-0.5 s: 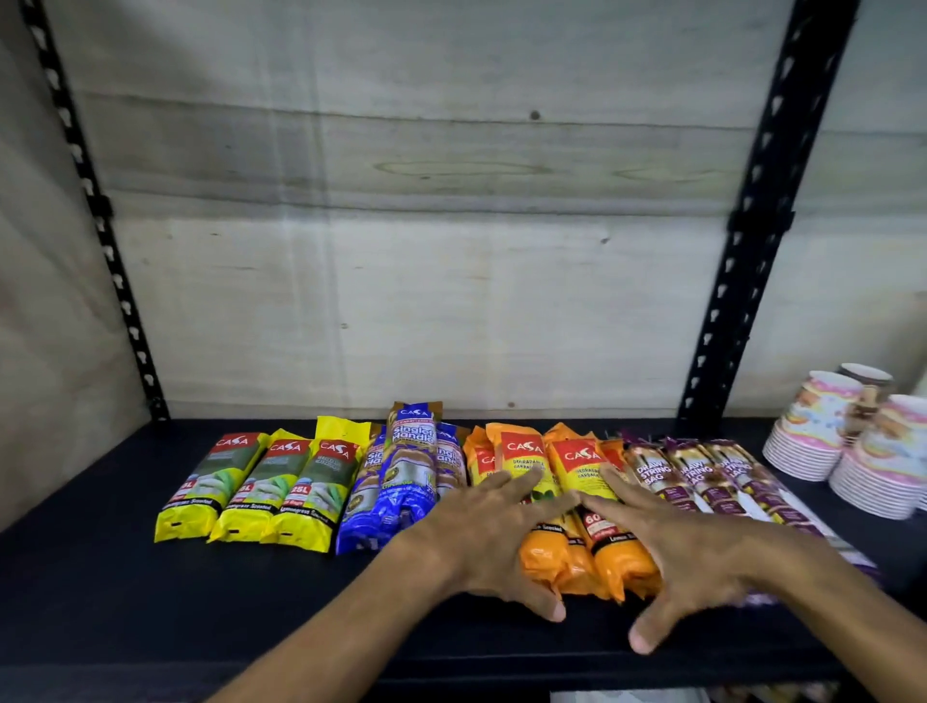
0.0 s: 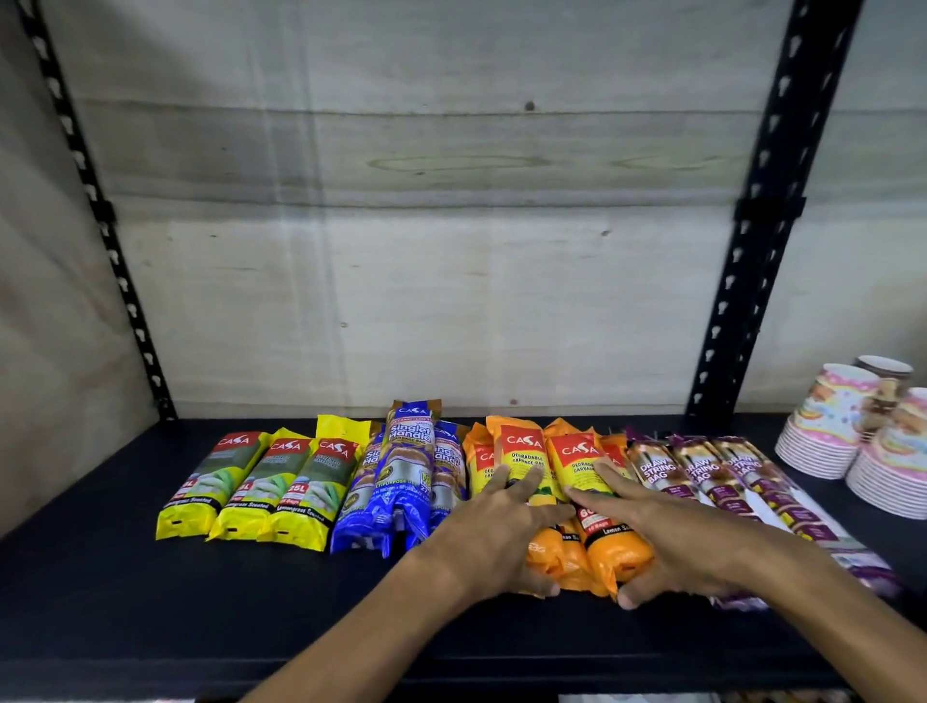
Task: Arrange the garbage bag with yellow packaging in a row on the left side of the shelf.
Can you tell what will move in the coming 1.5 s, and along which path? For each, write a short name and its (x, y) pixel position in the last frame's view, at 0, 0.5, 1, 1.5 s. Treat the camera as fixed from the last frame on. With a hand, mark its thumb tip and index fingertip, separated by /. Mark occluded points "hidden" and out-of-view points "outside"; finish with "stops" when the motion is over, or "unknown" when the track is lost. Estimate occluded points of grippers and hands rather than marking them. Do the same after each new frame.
purple and white garbage bag pack: (789, 507) (772, 483) (770, 509) (758, 503)
left hand: (556, 586)/(572, 496) (603, 586)/(584, 464) (751, 608)/(706, 529) (746, 585)/(701, 509)
right hand: (620, 603)/(562, 479) (644, 569)/(607, 447) (745, 532)/(738, 480) (730, 507)/(735, 466)

